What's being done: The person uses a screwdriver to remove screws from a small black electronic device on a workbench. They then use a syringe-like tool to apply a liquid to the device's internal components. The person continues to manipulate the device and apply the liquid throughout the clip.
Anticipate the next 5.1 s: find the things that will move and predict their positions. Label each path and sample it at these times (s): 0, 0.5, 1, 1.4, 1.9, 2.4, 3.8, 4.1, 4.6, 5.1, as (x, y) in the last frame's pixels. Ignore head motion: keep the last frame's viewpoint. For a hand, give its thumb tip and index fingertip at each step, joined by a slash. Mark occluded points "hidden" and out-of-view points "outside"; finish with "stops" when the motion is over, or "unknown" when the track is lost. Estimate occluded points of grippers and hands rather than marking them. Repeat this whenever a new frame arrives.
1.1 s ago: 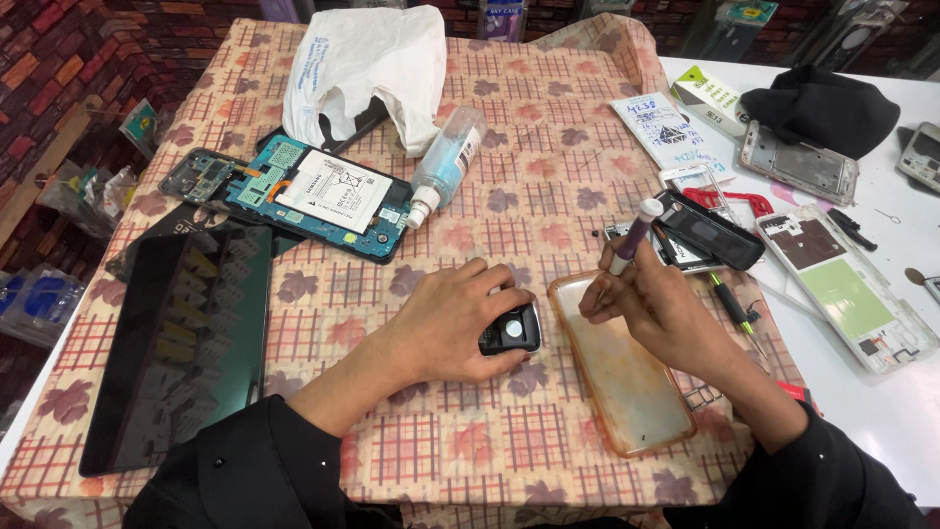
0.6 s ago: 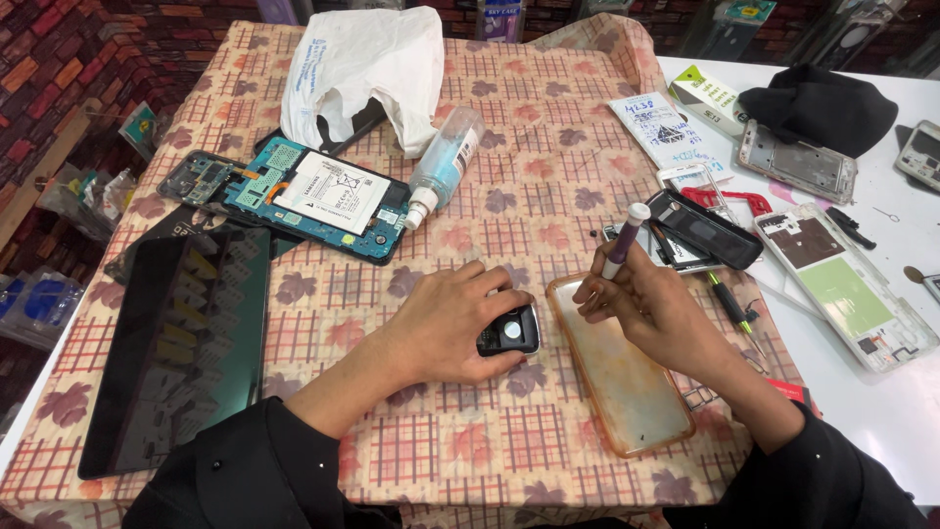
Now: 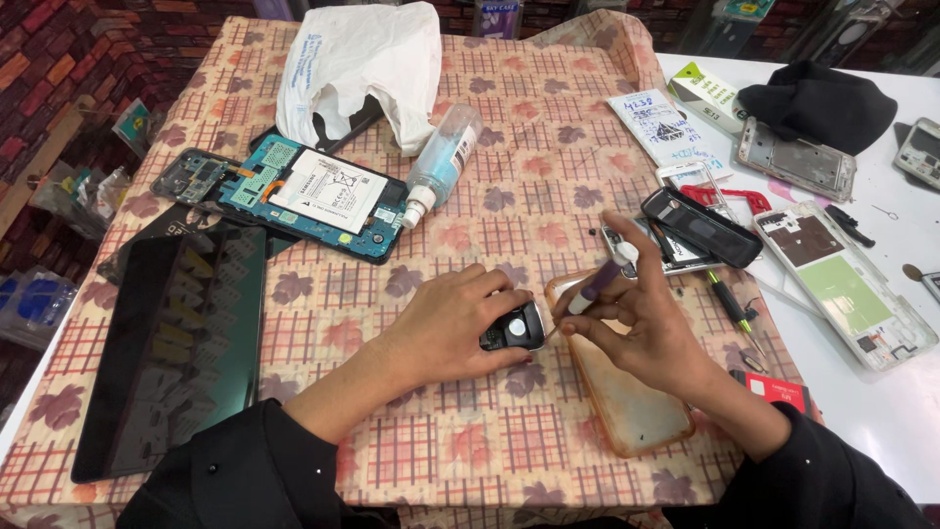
small black opened phone: (508, 331) (510, 335) (511, 336) (509, 337) (511, 332) (509, 333) (508, 332) (507, 333) (500, 335) (482, 332)
purple and white screwdriver: (595, 288) (585, 314) (574, 319) (577, 316) (580, 319) (583, 316) (587, 315) (594, 310) (614, 267) (582, 258)
left hand: (522, 362)/(522, 303) (524, 364)/(530, 308) (524, 366)/(528, 311) (522, 365)/(527, 310) (529, 355)/(537, 323) (528, 360)/(530, 329) (528, 362)/(531, 329) (529, 364)/(530, 329) (513, 364)/(532, 318) (502, 302)/(490, 252)
right hand: (572, 325)/(604, 228) (576, 335)/(604, 282) (573, 348)/(599, 303) (575, 341)/(606, 300) (570, 349)/(603, 297) (570, 340)/(608, 294) (579, 337)/(615, 297) (593, 328)/(626, 293) (616, 280)/(642, 238) (584, 301)/(596, 229)

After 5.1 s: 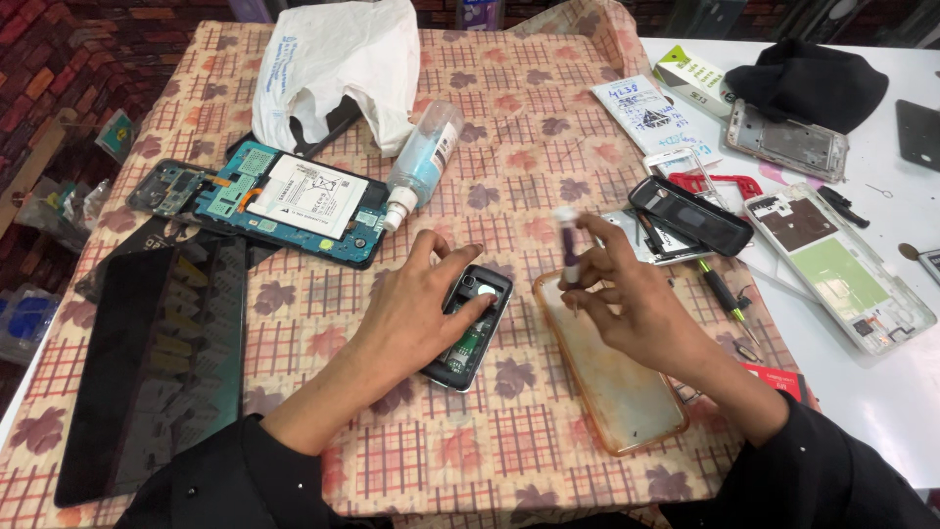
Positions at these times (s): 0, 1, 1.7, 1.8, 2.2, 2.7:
small black opened phone: (470, 332) (483, 290) (492, 303) stops
purple and white screwdriver: (568, 253) (587, 262) (551, 311) (549, 310) (554, 322) (552, 330)
left hand: (489, 301)/(476, 250) (499, 367)/(505, 295) (487, 383)/(515, 322) stops
right hand: (573, 296)/(582, 223) (577, 313)/(585, 233) (544, 346)/(575, 271) (543, 347)/(574, 273) (562, 348)/(585, 305) (552, 364)/(583, 312)

